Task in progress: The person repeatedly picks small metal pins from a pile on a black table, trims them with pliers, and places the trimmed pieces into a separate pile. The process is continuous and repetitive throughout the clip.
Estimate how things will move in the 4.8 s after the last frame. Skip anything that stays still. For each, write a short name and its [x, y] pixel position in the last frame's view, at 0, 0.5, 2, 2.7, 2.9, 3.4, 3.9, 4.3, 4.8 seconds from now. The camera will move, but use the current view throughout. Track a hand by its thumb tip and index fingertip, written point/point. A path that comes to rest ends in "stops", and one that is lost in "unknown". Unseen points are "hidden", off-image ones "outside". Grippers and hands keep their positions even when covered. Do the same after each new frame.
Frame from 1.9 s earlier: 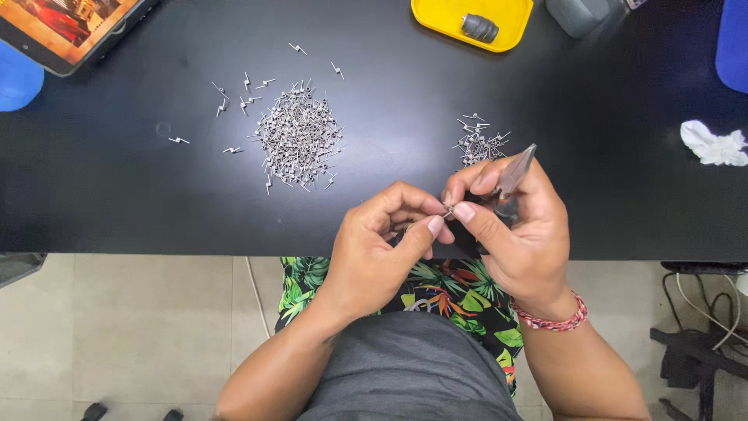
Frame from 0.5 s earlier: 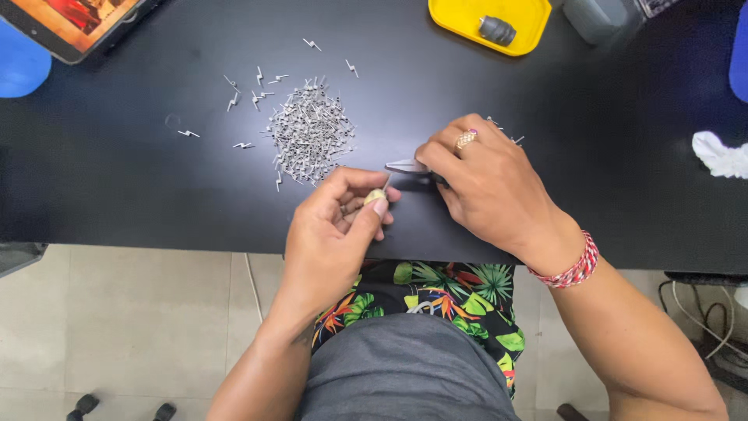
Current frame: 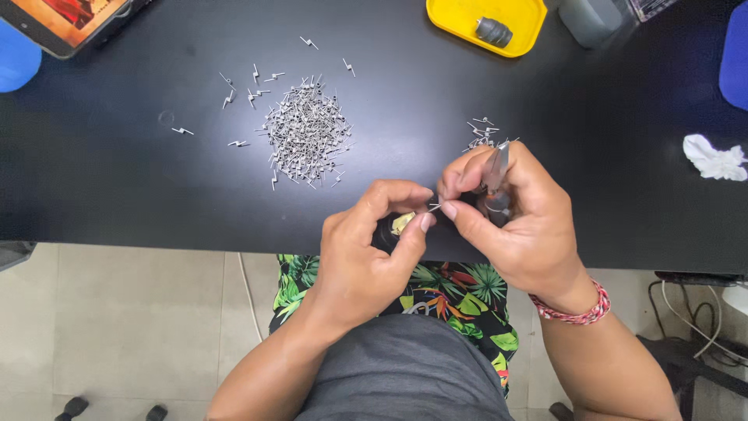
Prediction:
black-handled pliers: [497, 181] [501, 185] [457, 240] [464, 238] [460, 244] [478, 235] [457, 267] [525, 230] [471, 214]
needle tool with yellow collar and black handle: [402, 222] [401, 222] [377, 237] [382, 250] [391, 260] [378, 236] [373, 261] [342, 241] [296, 186]
small coiled metal pin: [436, 207] [435, 206] [407, 221] [417, 215] [414, 225] [411, 221] [408, 258] hidden hidden
left hand: [425, 221]/[422, 198] [418, 217]/[423, 201] [403, 234]/[393, 232] [415, 229]/[405, 219] [411, 240]/[396, 241] [405, 229]/[402, 198] [403, 255]/[402, 254] [346, 242]/[336, 227] [296, 170]/[294, 161]
right hand: [446, 200]/[472, 193] [458, 203]/[475, 193] [459, 248]/[432, 227] [466, 247]/[440, 223] [462, 250]/[438, 227] [477, 242]/[457, 212] [465, 264]/[438, 242] [515, 231]/[513, 217] [485, 207]/[463, 206]

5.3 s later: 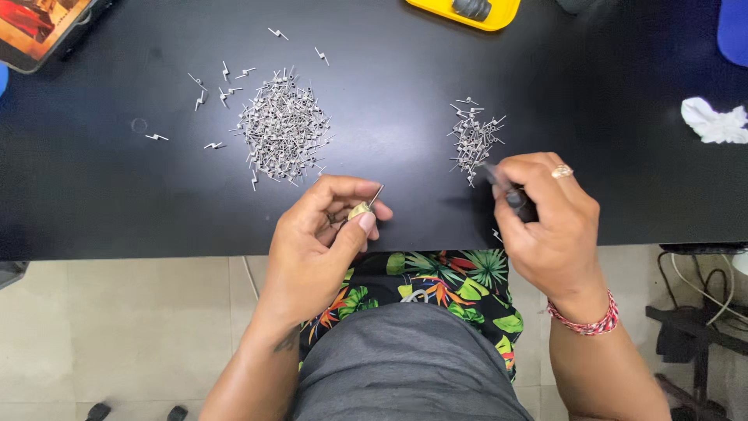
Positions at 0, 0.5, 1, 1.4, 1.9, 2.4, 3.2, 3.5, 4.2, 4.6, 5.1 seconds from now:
black-handled pliers: [510, 193] [531, 241] [521, 211] [494, 217] [450, 222] [446, 235] [463, 231] [446, 234] [529, 206] [475, 196] [516, 188]
needle tool with yellow collar and black handle: [359, 212] [373, 217] [414, 243] [393, 235] [375, 237] [365, 233] [359, 235] [358, 241] [302, 234] [272, 188] [408, 236]
small coiled metal pin: [497, 235] [497, 235] [456, 229] [420, 210] [401, 206] [397, 218] [390, 215] [395, 230] hidden hidden hidden
left hand: [367, 216]/[376, 193] [380, 218]/[392, 200] [438, 240]/[440, 230] [411, 218]/[417, 214] [390, 212]/[395, 211] [388, 211]/[387, 220] [386, 224]/[379, 189] [387, 237]/[385, 232] [309, 230]/[282, 215] [267, 172]/[264, 165] [432, 233]/[433, 211]
right hand: [505, 184]/[500, 183] [523, 233]/[513, 229] [469, 225]/[491, 213] [467, 225]/[463, 204] [453, 222]/[428, 202] [449, 241]/[420, 222] [466, 231]/[440, 209] [446, 236]/[428, 209] [509, 203]/[516, 196] [484, 191]/[472, 187] [470, 205]/[494, 197]

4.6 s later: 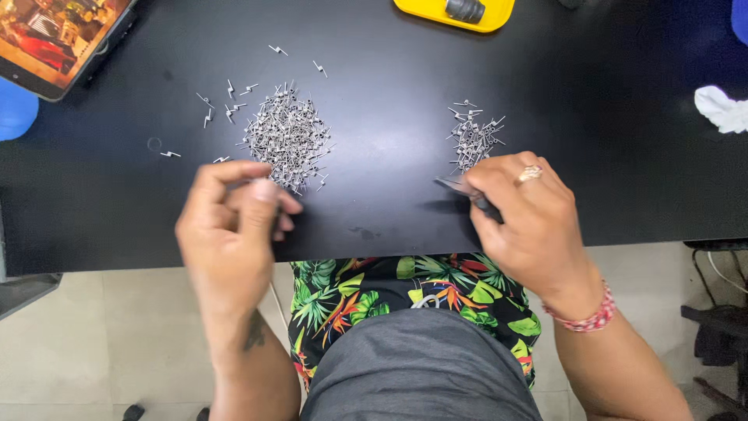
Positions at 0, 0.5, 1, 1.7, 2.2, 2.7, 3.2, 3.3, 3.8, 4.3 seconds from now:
black-handled pliers: [476, 196] [512, 187] [501, 205] [451, 224] [456, 222] [464, 222] [458, 226] [455, 227] [452, 229] [452, 239]
needle tool with yellow collar and black handle: [275, 196] [407, 238] [400, 229] [373, 228] [377, 234] [383, 224] [385, 225] [381, 223] [374, 247] [364, 243]
small coiled metal pin: hidden [460, 212] [431, 213] [402, 207] [404, 210] [402, 207] [405, 210] [403, 206] [402, 213] [402, 226]
left hand: [268, 181]/[266, 174] [430, 235]/[431, 213] [418, 223]/[425, 207] [393, 209]/[395, 209] [395, 218]/[397, 216] [402, 229]/[412, 203] [408, 232]/[414, 209] [403, 226]/[408, 203] [393, 225]/[392, 215] [393, 226]/[395, 228]
right hand: [485, 191]/[472, 188] [467, 206]/[490, 197] [466, 216]/[470, 195] [457, 225]/[437, 213] [460, 219]/[438, 206] [468, 225]/[444, 207] [463, 232]/[437, 213] [460, 235]/[436, 214] [459, 241]/[437, 217] [456, 245]/[436, 227]

